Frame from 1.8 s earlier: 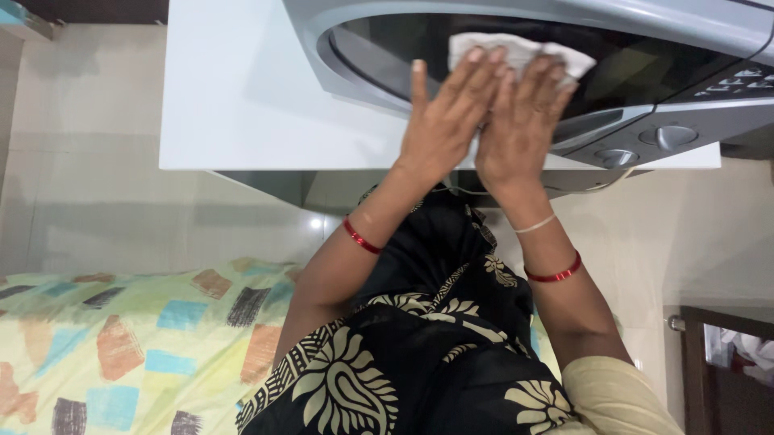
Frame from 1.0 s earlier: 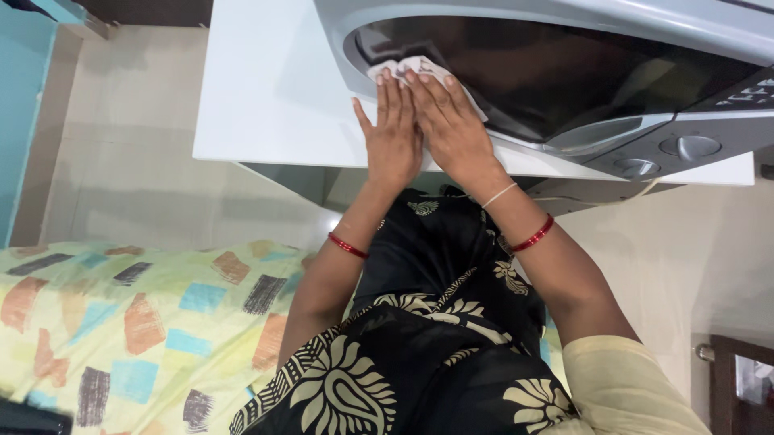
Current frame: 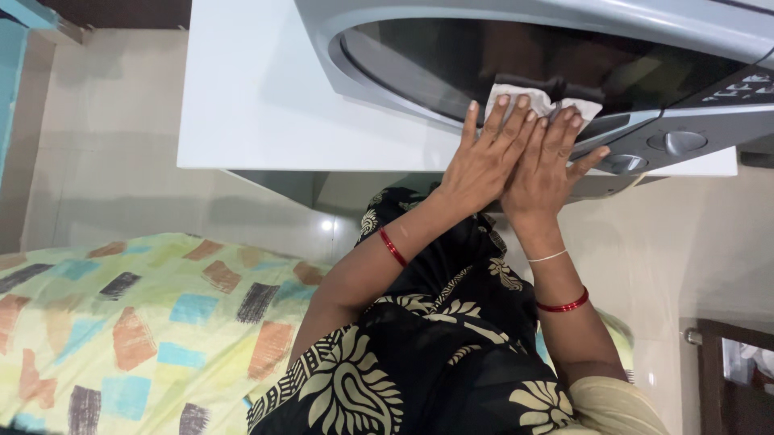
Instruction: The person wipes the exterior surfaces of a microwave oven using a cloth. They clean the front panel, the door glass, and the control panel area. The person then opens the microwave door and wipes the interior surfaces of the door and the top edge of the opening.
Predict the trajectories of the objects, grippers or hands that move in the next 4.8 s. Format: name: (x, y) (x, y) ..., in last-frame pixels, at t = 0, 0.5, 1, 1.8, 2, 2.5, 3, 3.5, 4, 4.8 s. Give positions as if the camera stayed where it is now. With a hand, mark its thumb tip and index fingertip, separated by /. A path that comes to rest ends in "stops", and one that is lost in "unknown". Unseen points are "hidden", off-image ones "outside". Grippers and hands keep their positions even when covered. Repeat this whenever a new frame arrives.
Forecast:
white cloth: (542, 106) (494, 56) (395, 52) (473, 110) (487, 113) (558, 77) (705, 70) outside (670, 66) (730, 107)
left hand: (516, 156)/(533, 113) (457, 109)/(469, 65) (387, 114)/(379, 68) (457, 163)/(452, 127) (477, 165)/(477, 133) (533, 149)/(541, 105) (614, 144)/(675, 103) (689, 158)/(743, 115) (600, 138)/(639, 102) (643, 167)/(690, 130)
right hand: (524, 147)/(547, 114) (480, 105)/(489, 73) (399, 101)/(381, 64) (460, 149)/(454, 128) (485, 150)/(479, 133) (554, 112)/(556, 103) (686, 101)/(700, 96) (746, 120)/outside (652, 109)/(662, 91) (698, 125)/(719, 112)

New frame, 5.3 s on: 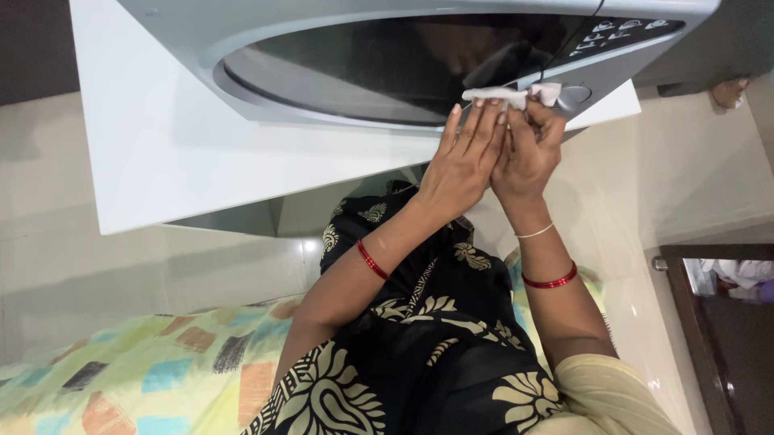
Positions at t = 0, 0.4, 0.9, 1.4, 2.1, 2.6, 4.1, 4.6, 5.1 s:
white cloth: (513, 97) (498, 111) (478, 127) (471, 128) (500, 114) (485, 123) (470, 135) (518, 110) (473, 138)
left hand: (491, 155)/(501, 113) (480, 157)/(483, 126) (459, 159)/(461, 138) (462, 158)/(460, 140) (493, 139)/(487, 103) (476, 147)/(469, 115) (459, 144)/(460, 126) (507, 164)/(503, 128) (484, 172)/(469, 140)
right hand: (503, 120)/(510, 105) (495, 134)/(497, 123) (474, 149)/(475, 139) (466, 148)/(472, 141) (491, 131)/(519, 104) (475, 140)/(496, 116) (460, 153)/(474, 135) (518, 140)/(539, 112) (482, 158)/(485, 136)

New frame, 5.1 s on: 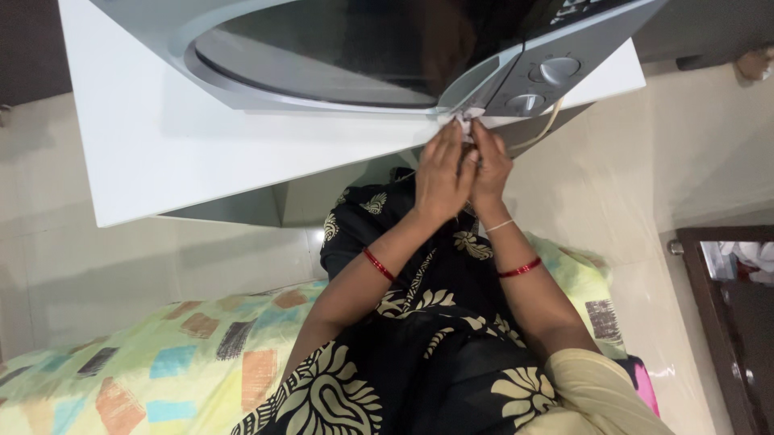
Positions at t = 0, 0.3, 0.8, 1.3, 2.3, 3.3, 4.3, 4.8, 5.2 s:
white cloth: (463, 118) (465, 120) (499, 94) (562, 94) (556, 94) (531, 52) (578, 37) (515, 72) (536, 127)
left hand: (473, 154)/(458, 121) (474, 160)/(459, 123) (514, 163)/(493, 114) (573, 157)/(567, 101) (549, 158)/(563, 117) (538, 141)/(517, 76) (551, 123)/(537, 63) (508, 138)/(488, 84) (519, 170)/(516, 129)
right hand: (475, 139)/(478, 117) (472, 145)/(477, 123) (513, 117)/(513, 98) (578, 103)/(585, 91) (554, 112)/(555, 107) (519, 73)/(534, 59) (614, 40)/(604, 30) (520, 77)/(523, 62) (553, 133)/(553, 119)

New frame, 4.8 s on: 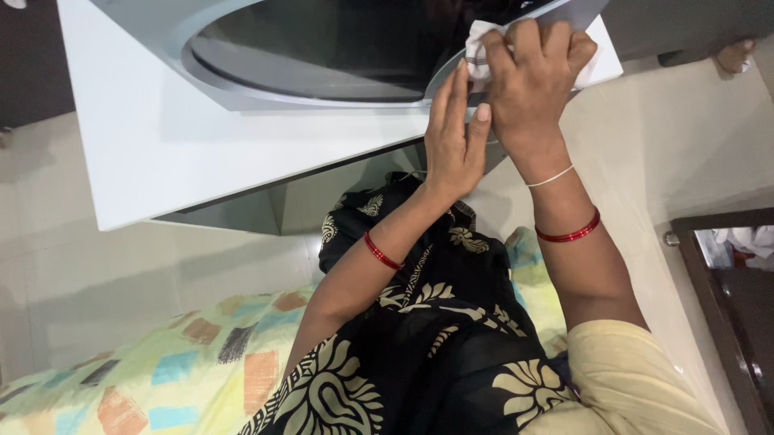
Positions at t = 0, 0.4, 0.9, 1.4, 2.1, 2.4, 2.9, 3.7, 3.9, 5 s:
white cloth: (486, 51) (511, 104) (520, 117) (470, 90) (519, 113) (466, 121) (513, 104) (503, 120) (500, 100) (505, 106)
left hand: (484, 113)/(463, 66) (498, 145)/(492, 105) (510, 170)/(510, 133) (469, 138)/(447, 99) (518, 153)/(509, 111) (494, 153)/(478, 111) (494, 155)/(485, 118) (494, 151)/(486, 113) (497, 142)/(485, 102) (499, 149)/(490, 111)
right hand: (491, 55)/(493, 41) (528, 110)/(526, 95) (531, 111)/(531, 99) (472, 94)/(475, 77) (527, 114)/(530, 114) (483, 111)/(492, 118) (520, 109)/(525, 101) (501, 134)/(509, 122) (504, 118)/(512, 94) (509, 122)/(515, 104)

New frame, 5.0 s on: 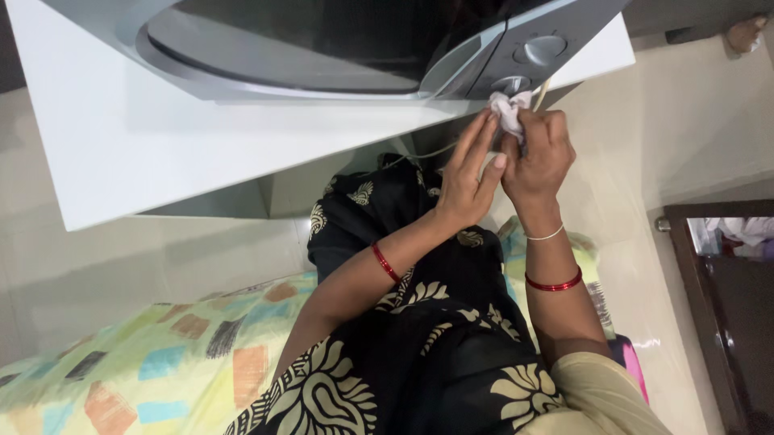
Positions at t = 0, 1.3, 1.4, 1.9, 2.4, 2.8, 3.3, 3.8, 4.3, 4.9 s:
white cloth: (509, 111) (513, 97) (510, 91) (519, 106) (538, 62) (510, 55) (537, 71) (527, 59) (534, 62) (532, 63)
left hand: (501, 160)/(491, 116) (515, 137)/(498, 93) (513, 138)/(495, 96) (525, 155)/(502, 107) (528, 111)/(512, 62) (515, 102)/(493, 57) (542, 117)/(520, 71) (526, 103)/(508, 61) (532, 115)/(510, 65) (532, 109)/(512, 62)
right hand: (512, 128)/(520, 109) (510, 101)/(518, 90) (506, 102)/(515, 96) (517, 116)/(526, 102) (529, 75)/(548, 54) (504, 63)/(522, 46) (535, 76)/(551, 58) (516, 70)/(537, 52) (530, 70)/(548, 55) (530, 72)/(542, 57)

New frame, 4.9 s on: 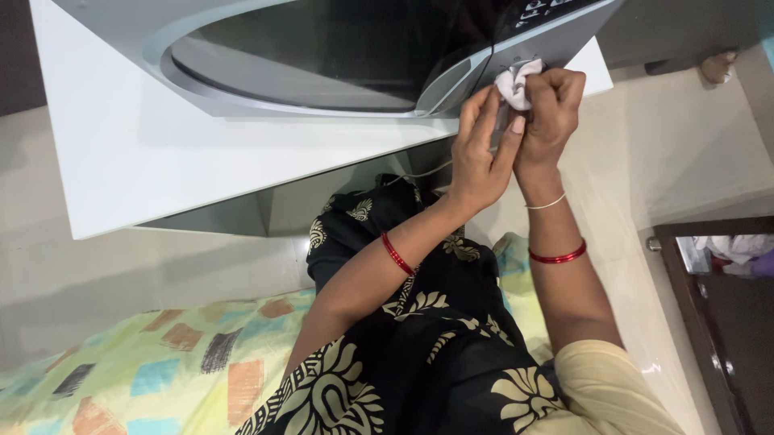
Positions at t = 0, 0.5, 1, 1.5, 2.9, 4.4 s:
white cloth: (518, 82) (512, 80) (510, 79) (514, 77) (490, 83) (496, 92)
left hand: (519, 123)/(500, 82) (511, 119)/(496, 79) (507, 119)/(491, 78) (513, 118)/(496, 76) (487, 91)/(483, 69) (490, 98)/(488, 80)
right hand: (516, 90)/(526, 77) (510, 88)/(527, 71) (507, 87)/(526, 74) (509, 81)/(528, 77) (521, 71)/(516, 91) (519, 68)/(527, 94)

